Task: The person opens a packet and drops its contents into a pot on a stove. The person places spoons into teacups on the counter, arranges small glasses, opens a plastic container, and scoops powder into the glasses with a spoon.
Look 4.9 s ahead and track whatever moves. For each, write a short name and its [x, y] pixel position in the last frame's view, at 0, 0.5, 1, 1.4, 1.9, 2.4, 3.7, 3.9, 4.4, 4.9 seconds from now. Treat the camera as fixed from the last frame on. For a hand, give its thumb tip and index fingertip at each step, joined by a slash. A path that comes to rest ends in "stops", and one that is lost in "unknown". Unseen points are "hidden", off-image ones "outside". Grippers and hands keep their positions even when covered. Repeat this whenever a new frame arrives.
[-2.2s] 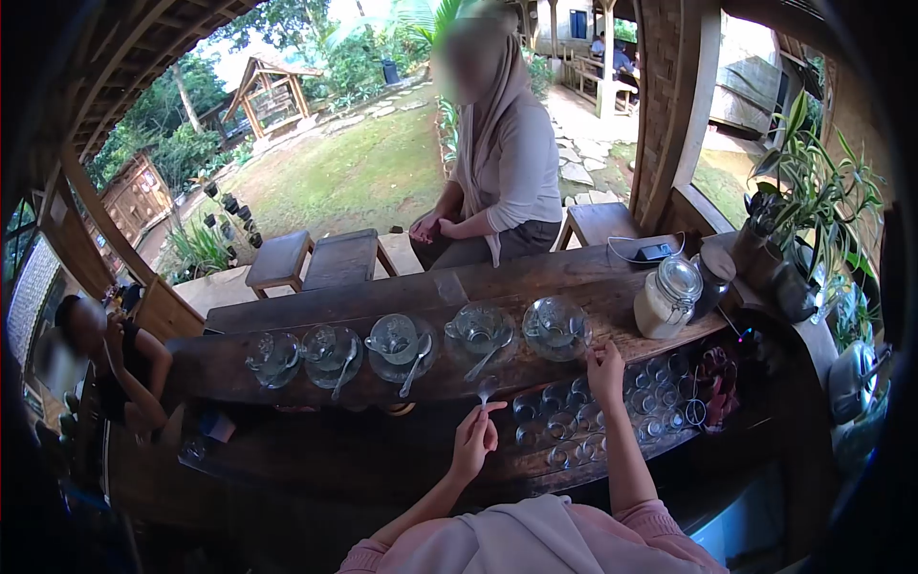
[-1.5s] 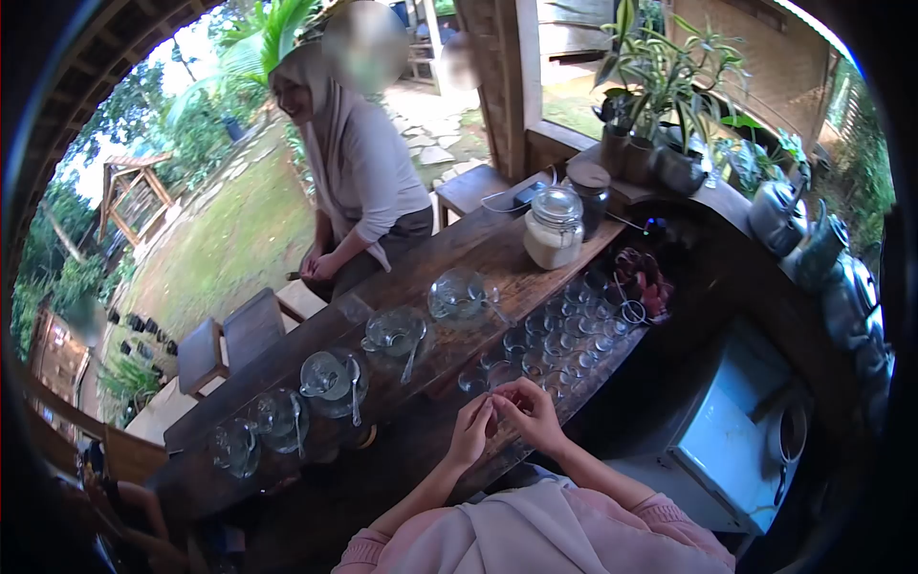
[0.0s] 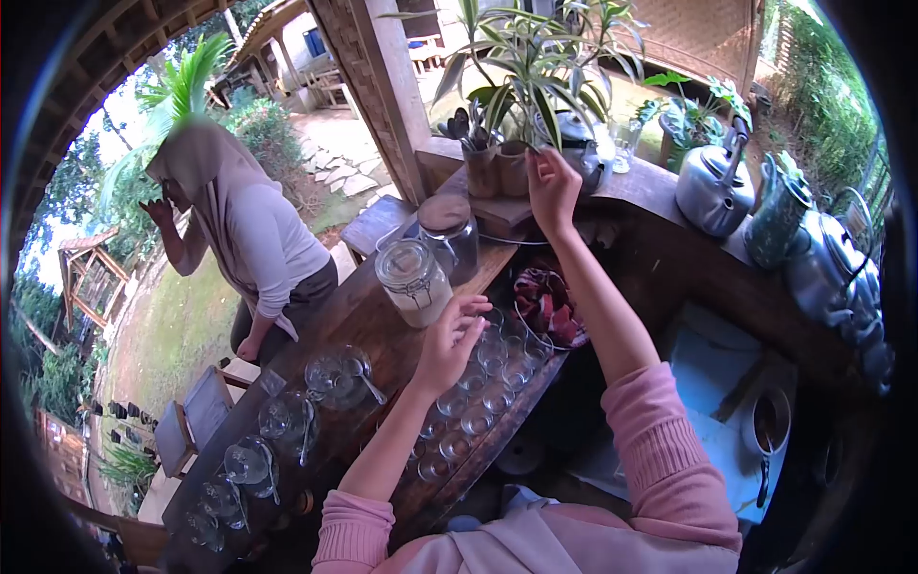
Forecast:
small clear glass: hidden hidden [374, 474] [380, 488] [325, 535] [305, 554] outside outside stops
small clear glass: hidden hidden hidden hidden hidden [385, 451] [269, 566] [276, 561] stops
left hand: [481, 317]/[481, 297] [438, 396]/[442, 380] [383, 488]/[391, 481] [323, 542]/[328, 539] [336, 556]/[317, 538] [324, 550]/[294, 538] outside/[255, 573] outside/[255, 570] stops
right hand: [527, 152]/[533, 149] [504, 163]/[510, 146] [474, 430]/[471, 428] [385, 484]/[382, 474] [343, 535]/[343, 531] [386, 458]/[387, 439] [284, 571]/[273, 555] stops

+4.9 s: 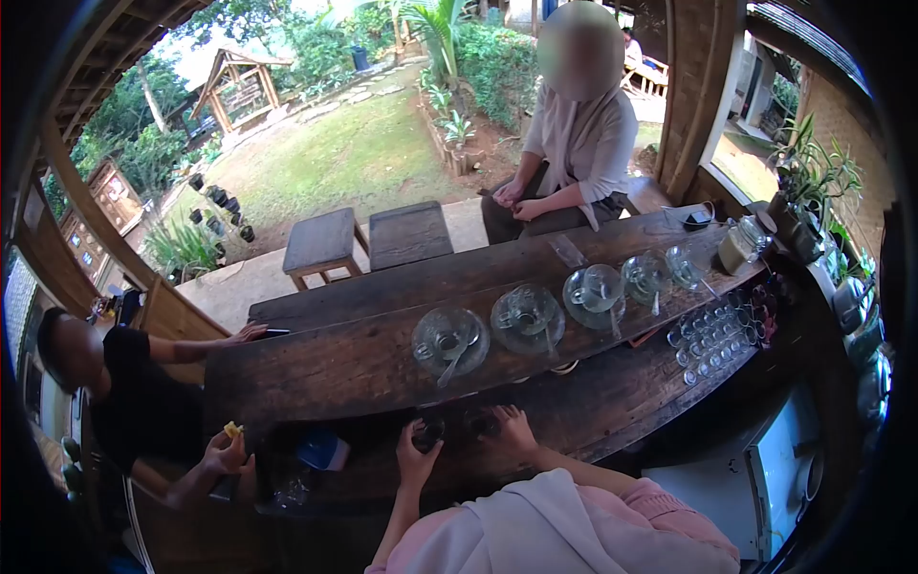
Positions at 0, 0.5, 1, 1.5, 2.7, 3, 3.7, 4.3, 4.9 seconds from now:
small clear glass: [426, 432] [427, 435] [430, 432] [440, 428] [451, 432] [448, 424] [446, 416] stops
left hand: [441, 438]/[420, 417] [441, 440]/[420, 418] [445, 438]/[424, 415] [459, 433]/[438, 411] [472, 437]/[435, 414] [464, 425]/[438, 408] [445, 443]/[425, 433] [619, 419]/[622, 412] [679, 361]/[678, 345]
right hand: [479, 436]/[484, 403] [483, 437]/[484, 405] [481, 435]/[485, 406] [488, 431]/[495, 402] [492, 426]/[485, 393] [491, 424]/[484, 393] [549, 420]/[549, 409] [656, 428]/[666, 413] [686, 391]/[707, 375]

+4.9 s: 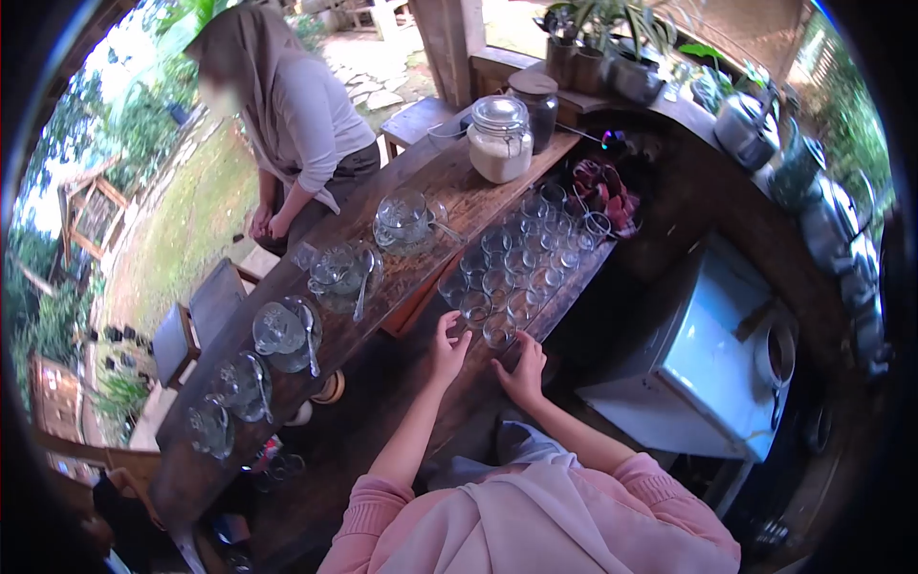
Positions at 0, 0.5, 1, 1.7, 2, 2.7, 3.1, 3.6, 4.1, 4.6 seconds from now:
small clear glass: [273, 468] [273, 468] [273, 468] [273, 468] [273, 468] [273, 468] [270, 476] [263, 487] [260, 497] [254, 499]
small clear glass: [291, 465] [291, 465] [291, 465] [291, 465] [291, 465] [291, 465] [289, 460] [287, 461] [281, 459] [274, 476]
small clear glass: [472, 310] [469, 323] [426, 387] [298, 515] [293, 510] [299, 500] stops
small clear glass: [499, 333] [501, 339] [475, 370] [321, 477] [307, 485] [300, 487] stops
left hand: [468, 329]/[458, 310] [482, 322]/[460, 301] [437, 385]/[408, 366] [302, 514]/[276, 509] [298, 512]/[274, 503] [281, 491]/[260, 472] [280, 484]/[260, 465] [275, 491]/[253, 475] [272, 502]/[251, 487] [265, 504]/[248, 486]
right hand: [494, 360]/[518, 330] [493, 356]/[511, 327] [471, 388]/[478, 356] [333, 485]/[313, 462] [319, 493]/[304, 470] [306, 460]/[286, 434] [302, 470]/[281, 442] [300, 471]/[282, 444] [295, 466]/[282, 445] [268, 465]/[273, 457]

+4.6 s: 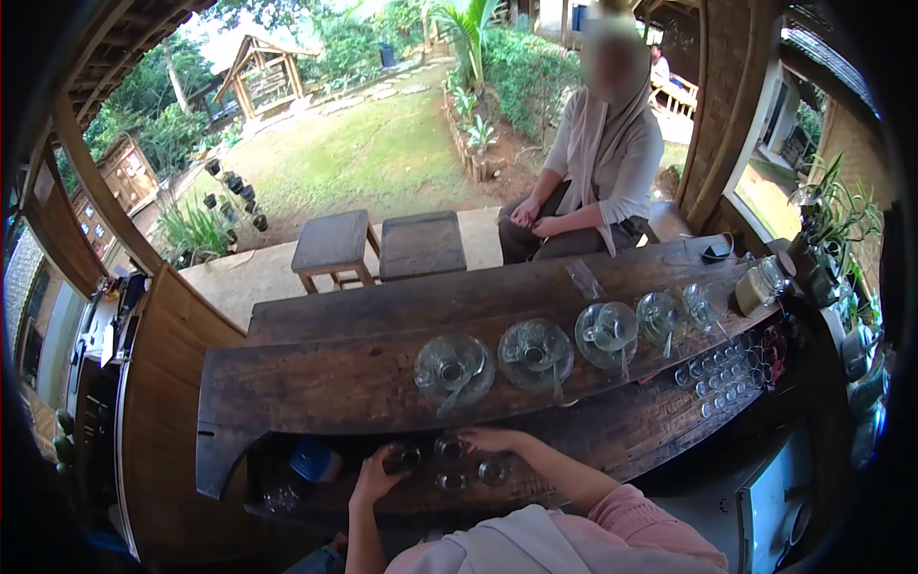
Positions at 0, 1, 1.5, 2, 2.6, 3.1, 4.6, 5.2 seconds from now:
small clear glass: [450, 481] [444, 481] [449, 482] [431, 495] [417, 490] [423, 485] [418, 492] [428, 487]
small clear glass: [491, 471] [488, 468] [489, 473] [497, 481] [471, 487] [466, 482] stops
left hand: [410, 469]/[399, 441] [444, 498]/[424, 471] [460, 492]/[443, 467] [449, 503]/[426, 478] [433, 498]/[408, 471] [398, 479]/[385, 453] [432, 503]/[413, 470] [428, 498]/[424, 482]
right hand: [455, 433]/[447, 426] [485, 478]/[485, 442] [488, 484]/[493, 448] [492, 490]/[503, 460] [468, 497]/[478, 468] [477, 485]/[484, 462] [466, 492]/[482, 466] [582, 491]/[598, 478]

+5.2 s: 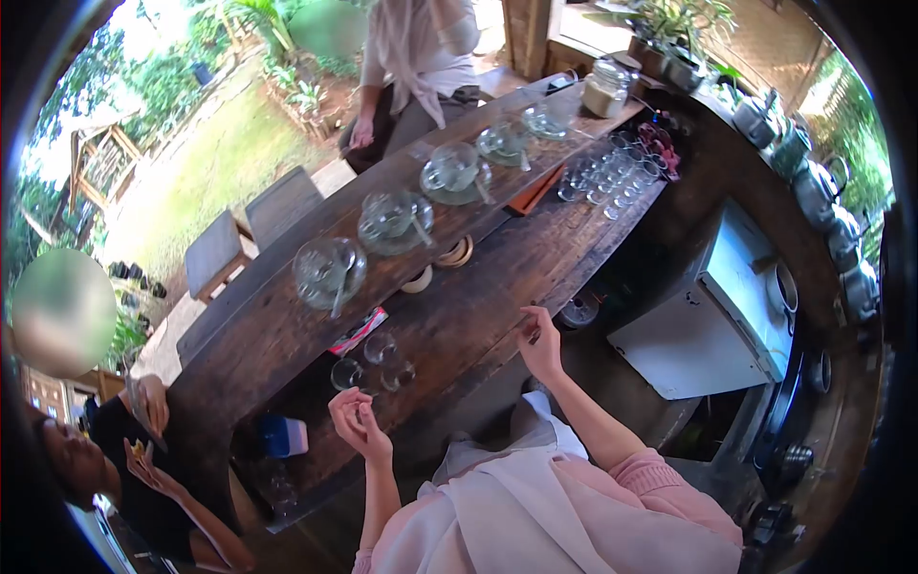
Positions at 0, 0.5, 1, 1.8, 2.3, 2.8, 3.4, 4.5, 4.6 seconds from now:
small clear glass: hidden [593, 173] [576, 176] [453, 311] [417, 319] [409, 321] stops
small clear glass: hidden [624, 200] [617, 206] [508, 297] [446, 346] [431, 350] stops
left hand: [363, 398]/[353, 386] [565, 231]/[559, 218] [579, 194]/[560, 169] [459, 335]/[443, 297] [414, 336]/[411, 303] [407, 339]/[407, 305] [410, 342]/[410, 303] [318, 392]/[315, 380] [317, 396]/[317, 382]
right hand: [518, 329]/[524, 307] [626, 232]/[633, 219] [605, 215]/[624, 205] [501, 313]/[508, 281] [451, 360]/[443, 326] [438, 366]/[431, 330] [442, 370]/[433, 335] [451, 363]/[436, 331] [453, 353]/[440, 323]

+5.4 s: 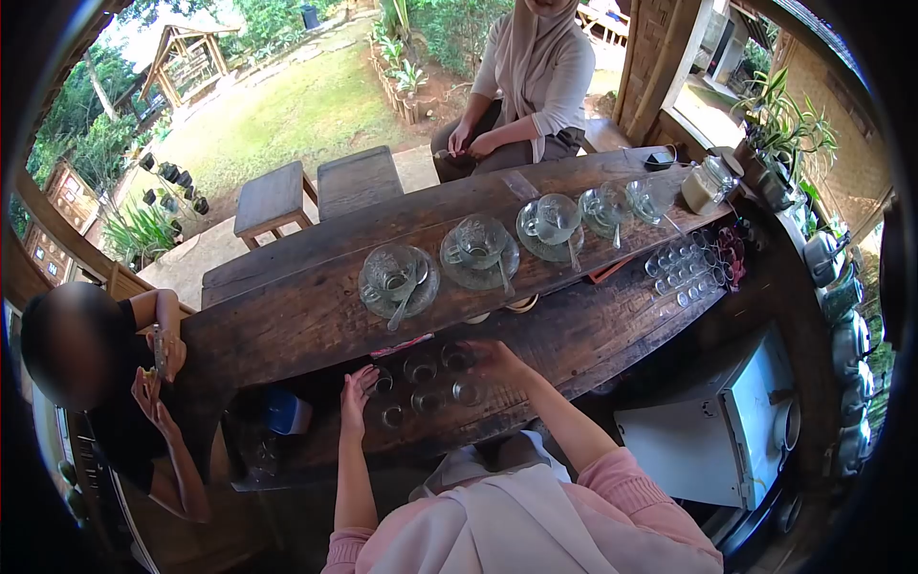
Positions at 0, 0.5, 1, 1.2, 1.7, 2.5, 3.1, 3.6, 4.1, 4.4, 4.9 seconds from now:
small clear glass: hidden hidden hidden hidden hidden [682, 258] [662, 263] [652, 274] [585, 328] [523, 351] [503, 344]
small clear glass: hidden hidden hidden hidden hidden hidden [677, 308] [657, 299] [617, 328] [555, 365] [513, 377]
left hand: [345, 368]/[370, 361] [342, 370]/[366, 362] [330, 392]/[341, 374] [361, 390]/[369, 367] [490, 372]/[492, 346] [674, 300]/[669, 285] [657, 271]/[653, 241] [650, 290]/[644, 263] [581, 343]/[568, 308] [520, 364]/[511, 327] [491, 358]/[501, 324]
right hand: [468, 367]/[459, 336] [467, 367]/[454, 338] [496, 368]/[495, 345] [514, 377]/[512, 357] [568, 371]/[568, 354] [694, 319]/[697, 313] [671, 310]/[680, 295] [649, 303]/[661, 291] [606, 341]/[616, 311] [547, 379]/[555, 351] [512, 390]/[518, 358]

